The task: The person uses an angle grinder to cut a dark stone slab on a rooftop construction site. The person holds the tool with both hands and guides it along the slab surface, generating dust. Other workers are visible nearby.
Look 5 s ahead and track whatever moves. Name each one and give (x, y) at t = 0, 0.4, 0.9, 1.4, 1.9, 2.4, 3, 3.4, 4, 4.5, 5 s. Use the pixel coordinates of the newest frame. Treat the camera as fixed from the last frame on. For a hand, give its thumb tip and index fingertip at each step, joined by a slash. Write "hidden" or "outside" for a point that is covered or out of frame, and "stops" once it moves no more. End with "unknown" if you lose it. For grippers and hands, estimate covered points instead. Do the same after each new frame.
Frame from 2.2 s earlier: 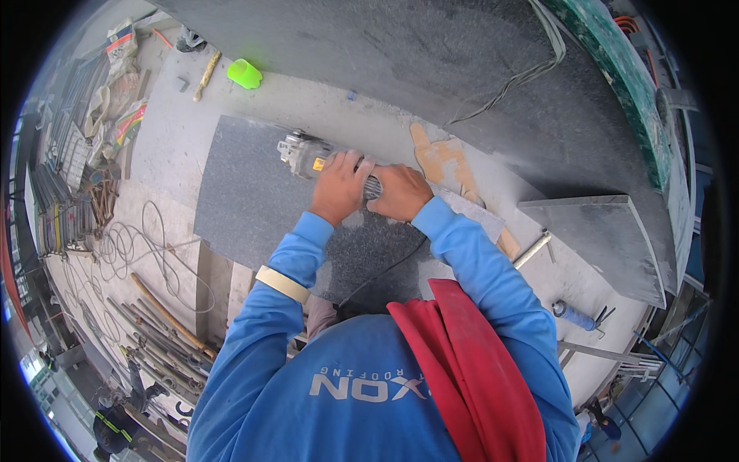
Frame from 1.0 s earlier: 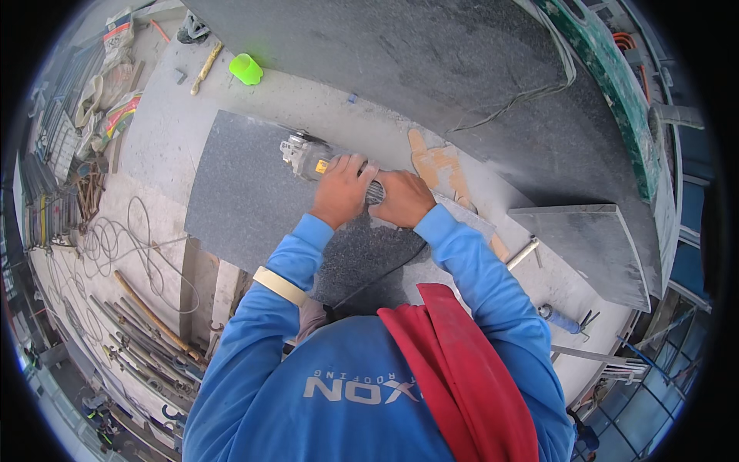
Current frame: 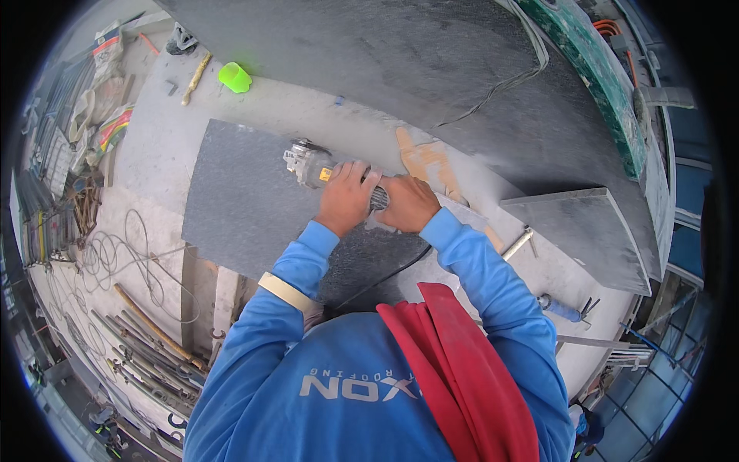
gray angle grinder: (328, 172) (302, 160) (339, 178) (304, 162) (349, 180) (317, 169) (334, 172) (336, 173) (316, 156) (339, 169) (310, 161)
left hand: (367, 191)/(379, 171) (342, 184)/(349, 156) (377, 201)/(388, 176) (343, 184)/(347, 157) (386, 206)/(395, 178) (356, 191)/(366, 164) (368, 199)/(370, 166) (371, 194)/(372, 166) (344, 182)/(343, 157) (373, 193)/(374, 167) (345, 182)/(343, 154)
right hand: (381, 214)/(383, 193) (353, 200)/(357, 183) (394, 221)/(393, 201) (350, 200)/(351, 181) (399, 224)/(397, 202) (371, 209)/(369, 188) (379, 214)/(377, 195) (380, 210)/(378, 196) (348, 191)/(346, 183) (377, 203)/(374, 192) (350, 194)/(347, 179)

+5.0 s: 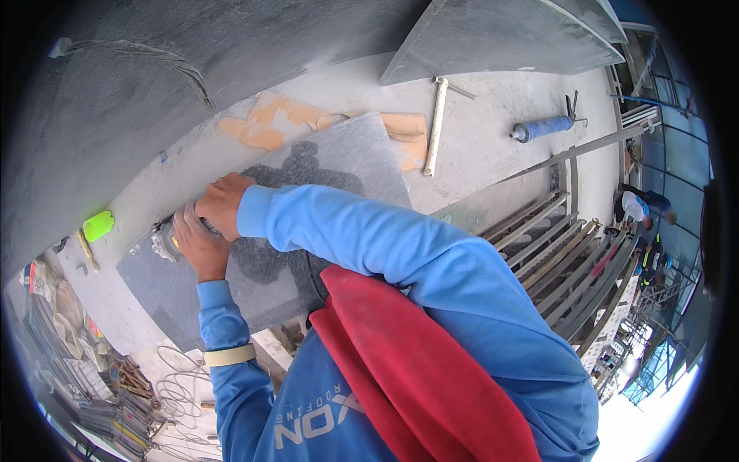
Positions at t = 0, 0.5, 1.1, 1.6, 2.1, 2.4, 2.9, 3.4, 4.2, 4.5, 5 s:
gray angle grinder: (177, 234) (202, 224) (191, 227) (216, 214) (193, 227) (198, 224) (206, 219) (213, 215) (197, 224) (235, 204) (194, 225)
left hand: (221, 213)/(193, 200) (257, 200)/(223, 183) (238, 209)/(214, 187) (262, 195)/(246, 172) (238, 209)/(218, 186) (244, 206)/(226, 184) (249, 201)/(235, 179) (260, 198)/(245, 176) (246, 207)/(222, 183) (281, 188)/(269, 162) (240, 206)/(220, 184)
right hand: (227, 223)/(216, 212) (268, 213)/(250, 199) (252, 218)/(236, 200) (282, 209)/(269, 188) (253, 218)/(243, 199) (262, 216)/(251, 197) (272, 211)/(259, 191) (279, 209)/(266, 188) (261, 214)/(248, 194) (307, 201)/(292, 179) (257, 214)/(245, 196)

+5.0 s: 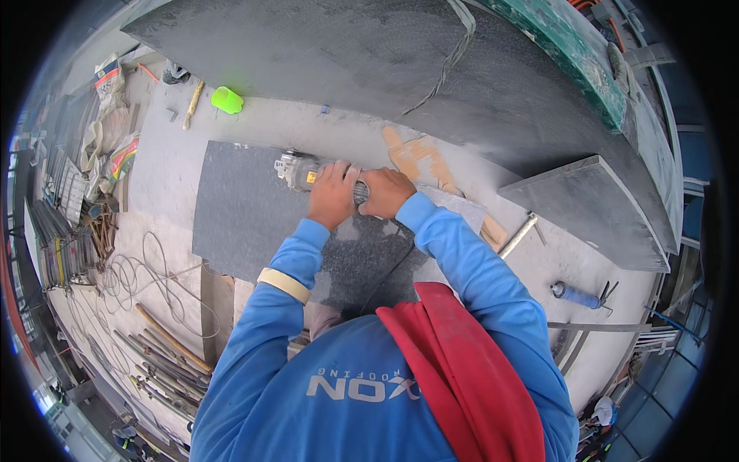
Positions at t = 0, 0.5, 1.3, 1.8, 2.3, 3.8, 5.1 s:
gray angle grinder: (314, 176) (361, 190) (344, 183) (348, 176) (342, 171) (357, 184) (327, 184)
left hand: (354, 194)/(359, 167) (399, 208)/(409, 186) (383, 203)/(389, 177) (391, 192)/(393, 174) (386, 186)/(386, 168) (399, 199)/(404, 180) (367, 202)/(371, 175)
right hand: (367, 209)/(367, 190) (414, 230)/(413, 209) (397, 222)/(394, 196) (399, 210)/(396, 189) (392, 202)/(386, 181) (409, 220)/(407, 199) (379, 215)/(376, 194)

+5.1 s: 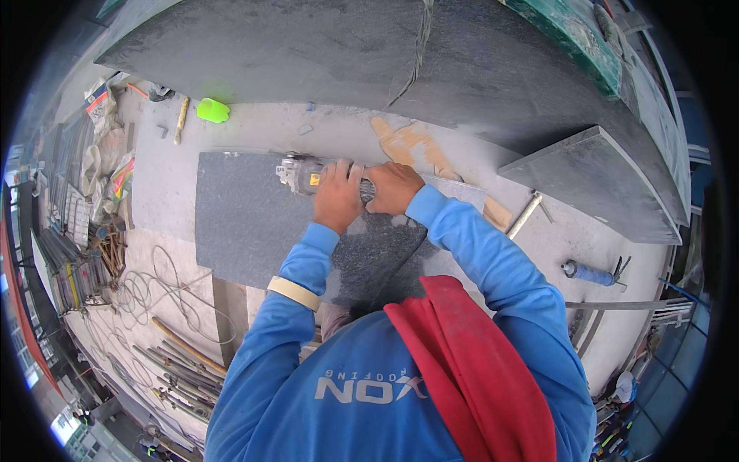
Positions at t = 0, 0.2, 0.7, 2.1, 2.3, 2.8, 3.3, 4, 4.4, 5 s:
gray angle grinder: (319, 178) (351, 184) (325, 176) (360, 182) (354, 180) (323, 174) (359, 181) (345, 173) stops
left hand: (362, 192)/(362, 164) (395, 198)/(400, 174) (366, 187)/(369, 163) (400, 198)/(406, 172) (395, 195)/(399, 169) (365, 186)/(366, 159) (398, 195)/(402, 168) (391, 237)/(369, 221) (457, 295)/(452, 285) (376, 202)/(368, 170)
right hand: (374, 204)/(369, 182) (411, 218)/(407, 196) (380, 203)/(375, 182) (416, 216)/(414, 195) (412, 212)/(410, 193) (378, 202)/(376, 180) (414, 212)/(410, 189) (389, 196)/(363, 156) (390, 198)/(366, 155) (397, 202)/(374, 165)

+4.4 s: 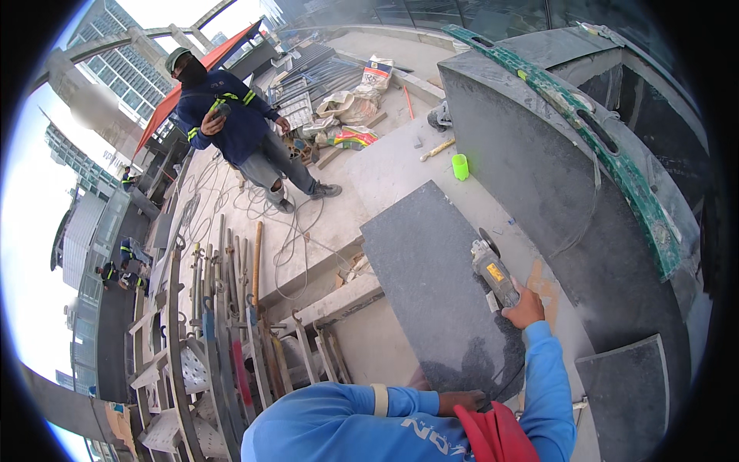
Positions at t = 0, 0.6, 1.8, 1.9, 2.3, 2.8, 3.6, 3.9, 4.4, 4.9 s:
gray angle grinder: (497, 275) (494, 274) (490, 270) (486, 266) (496, 279) (487, 265) (494, 270) (504, 285) (491, 270) (502, 290)
left hand: (470, 421)/(473, 412) (493, 309)/(510, 282) (499, 298)/(515, 281) (497, 292)/(513, 275) (505, 311)/(523, 292) (496, 294)/(514, 275) (505, 296)/(517, 282) (516, 311)/(529, 298) (502, 298)/(517, 282) (513, 317)/(530, 303)
right hand: (504, 312)/(514, 276) (506, 317)/(514, 285) (501, 314)/(508, 297) (496, 308)/(504, 292) (510, 327)/(516, 306) (499, 310)/(505, 289) (503, 313)/(513, 293) (515, 332)/(525, 309) (502, 314)/(511, 293) (516, 337)/(524, 318)

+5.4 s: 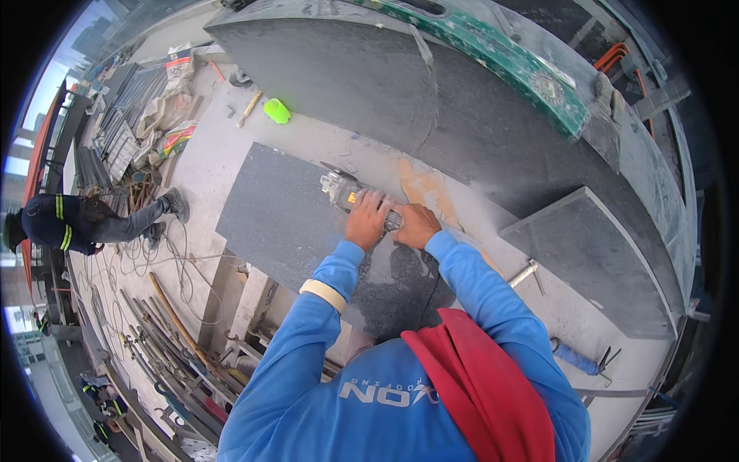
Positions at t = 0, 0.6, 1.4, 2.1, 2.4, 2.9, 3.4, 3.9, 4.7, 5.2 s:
gray angle grinder: (354, 198) (338, 230) (337, 248) (339, 251) (344, 224) (344, 232) (343, 227) (342, 221) (353, 226) (355, 223)
left hand: (384, 215)/(390, 197) (347, 231)/(352, 221) (338, 242)/(345, 237) (338, 249)/(356, 232) (383, 233)/(380, 227) (379, 245)/(378, 243) (383, 234)/(377, 233) (383, 238)/(380, 233) (383, 236)/(370, 234) (387, 236)/(367, 239)
right hand: (393, 235)/(393, 216) (381, 267)/(377, 216) (375, 290)/(377, 243) (374, 303)/(371, 280) (368, 268)/(366, 242) (364, 268)/(363, 233) unknown

